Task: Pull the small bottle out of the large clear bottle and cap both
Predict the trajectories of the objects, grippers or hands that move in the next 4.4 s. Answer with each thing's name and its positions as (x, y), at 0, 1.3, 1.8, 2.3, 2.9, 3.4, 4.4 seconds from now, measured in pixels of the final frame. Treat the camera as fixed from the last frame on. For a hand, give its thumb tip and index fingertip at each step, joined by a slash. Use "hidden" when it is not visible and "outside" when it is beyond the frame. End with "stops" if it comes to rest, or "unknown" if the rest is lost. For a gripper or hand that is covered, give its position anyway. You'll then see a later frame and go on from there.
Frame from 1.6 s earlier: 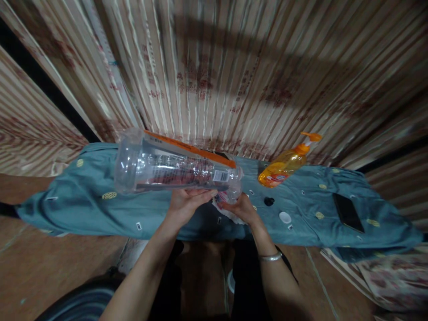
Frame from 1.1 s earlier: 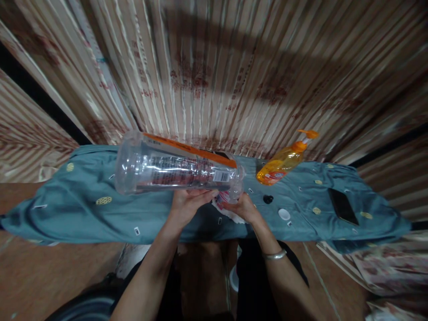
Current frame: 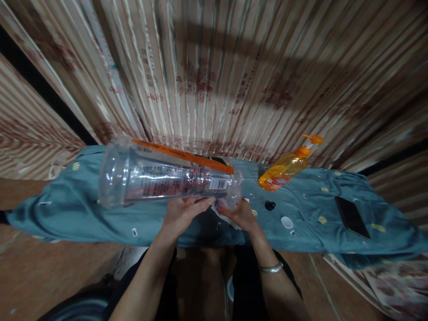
large clear bottle with orange label: (169, 176) (155, 177) (155, 176) stops

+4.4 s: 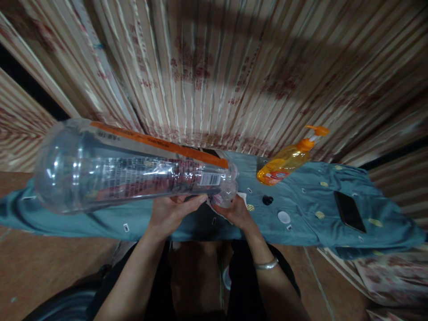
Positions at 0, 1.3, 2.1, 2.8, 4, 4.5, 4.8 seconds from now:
left hand: (210, 194)/(199, 184) (210, 195)/(198, 182) (210, 194)/(198, 184) (210, 194)/(192, 191) (207, 196)/(193, 188) (209, 195)/(192, 194) (209, 195)/(191, 194)

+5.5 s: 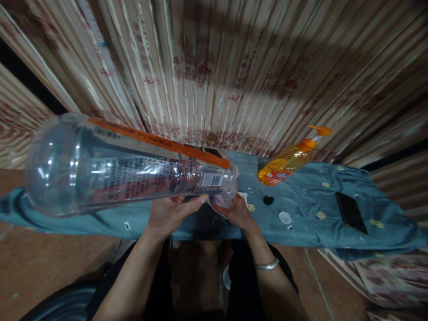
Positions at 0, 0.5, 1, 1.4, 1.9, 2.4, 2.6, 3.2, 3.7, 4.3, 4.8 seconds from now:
left hand: (211, 194)/(193, 190) (209, 195)/(191, 191) (208, 195)/(192, 192) (207, 195)/(192, 188) (209, 195)/(194, 189) (208, 194)/(192, 191) (207, 195)/(190, 191) (208, 195)/(191, 191) (208, 196)/(193, 192) (207, 195)/(192, 192) (214, 193)/(197, 181)

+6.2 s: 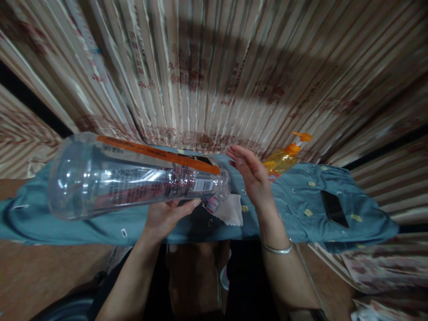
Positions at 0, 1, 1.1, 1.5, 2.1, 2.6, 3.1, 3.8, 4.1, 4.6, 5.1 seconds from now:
large clear bottle with orange label: (136, 177) (119, 178) (117, 178) (115, 177) stops
left hand: (202, 198)/(188, 190) (203, 198)/(184, 186) (202, 198)/(183, 190) (199, 200)/(178, 189) stops
right hand: (238, 160)/(231, 147) (220, 186)/(219, 170) (220, 186)/(219, 170) (220, 187)/(219, 170) (214, 199)/(216, 172) (210, 201)/(211, 175) (208, 205)/(212, 175) (210, 202)/(212, 177) stops

